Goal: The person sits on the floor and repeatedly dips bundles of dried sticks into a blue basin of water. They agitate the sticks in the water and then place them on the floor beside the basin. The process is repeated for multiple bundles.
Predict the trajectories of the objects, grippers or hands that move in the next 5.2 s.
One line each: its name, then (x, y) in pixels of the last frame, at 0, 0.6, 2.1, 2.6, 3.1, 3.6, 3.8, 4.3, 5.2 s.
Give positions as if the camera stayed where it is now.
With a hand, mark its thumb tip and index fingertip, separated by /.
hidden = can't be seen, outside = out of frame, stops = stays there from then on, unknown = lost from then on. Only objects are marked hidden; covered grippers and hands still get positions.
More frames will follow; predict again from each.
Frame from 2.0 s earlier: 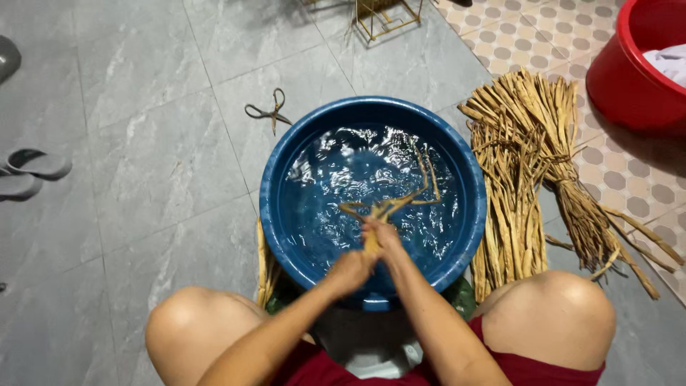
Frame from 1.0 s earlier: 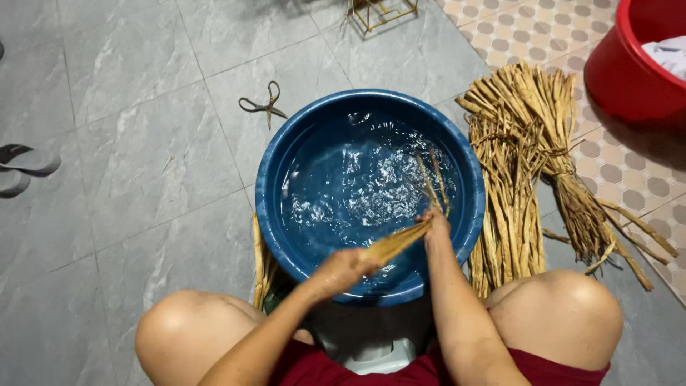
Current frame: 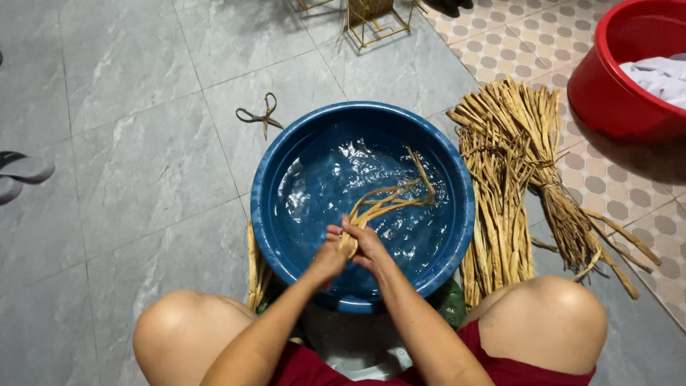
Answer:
small bundle of dried tan sticks: (371, 211) (374, 209) (380, 215) (368, 201) (393, 225) (406, 248) (392, 228) (406, 240) (374, 197)
left hand: (352, 238)/(350, 253) (356, 259)/(353, 249) (380, 257)/(382, 264) (364, 244)/(366, 256) (374, 262)/(377, 273) (394, 295)/(387, 313) (367, 266)/(368, 283) (372, 282)/(369, 297) (369, 248)/(370, 253)
right hand: (351, 219)/(345, 217) (351, 239)/(365, 228) (363, 218)/(359, 220) (356, 217)/(344, 217) (414, 198)/(391, 200) (401, 206)/(395, 205) (417, 202)/(393, 207) (414, 204)/(406, 208) (350, 231)/(364, 227)

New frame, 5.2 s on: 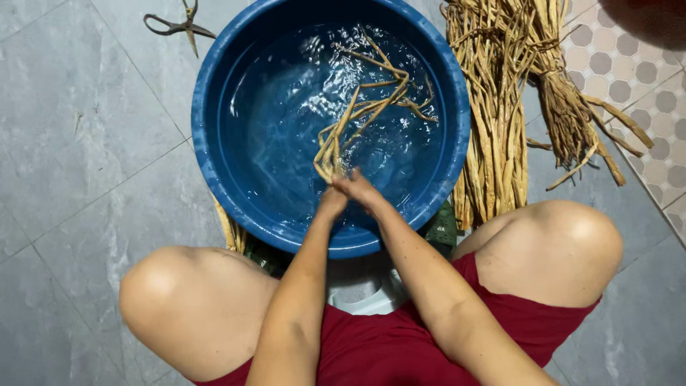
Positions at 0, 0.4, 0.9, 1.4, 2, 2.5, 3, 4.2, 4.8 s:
small bundle of dried tan sticks: (348, 120) (384, 150) (306, 148) (370, 160) (332, 110) (322, 101) (328, 102) (567, 67) (498, 138)
left hand: (349, 181)/(351, 186) (390, 208)/(382, 225) (240, 198)/(256, 215) (368, 229)/(359, 248) (319, 192)/(314, 188) (333, 154)/(348, 146) (355, 148)/(365, 149) (331, 40)/(352, 25) (316, 104)/(313, 88)
right hand: (325, 168)/(341, 158) (371, 137)/(365, 136) (434, 110)/(418, 127) (360, 134)/(355, 132) (328, 173)/(337, 161) (331, 163)/(329, 153) (350, 179)/(355, 176) (673, 157)/(660, 139) (500, 203)/(512, 197)

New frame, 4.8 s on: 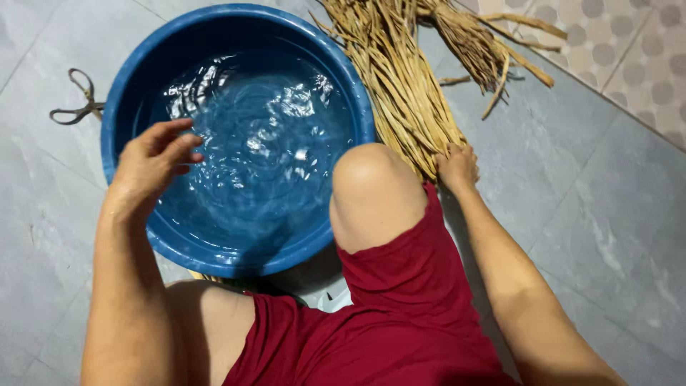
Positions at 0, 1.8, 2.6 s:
small bundle of dried tan sticks: (206, 278) (206, 278) (130, 265)
left hand: (191, 139)/(190, 124) (163, 266)/(152, 275) (188, 262)/(189, 269)

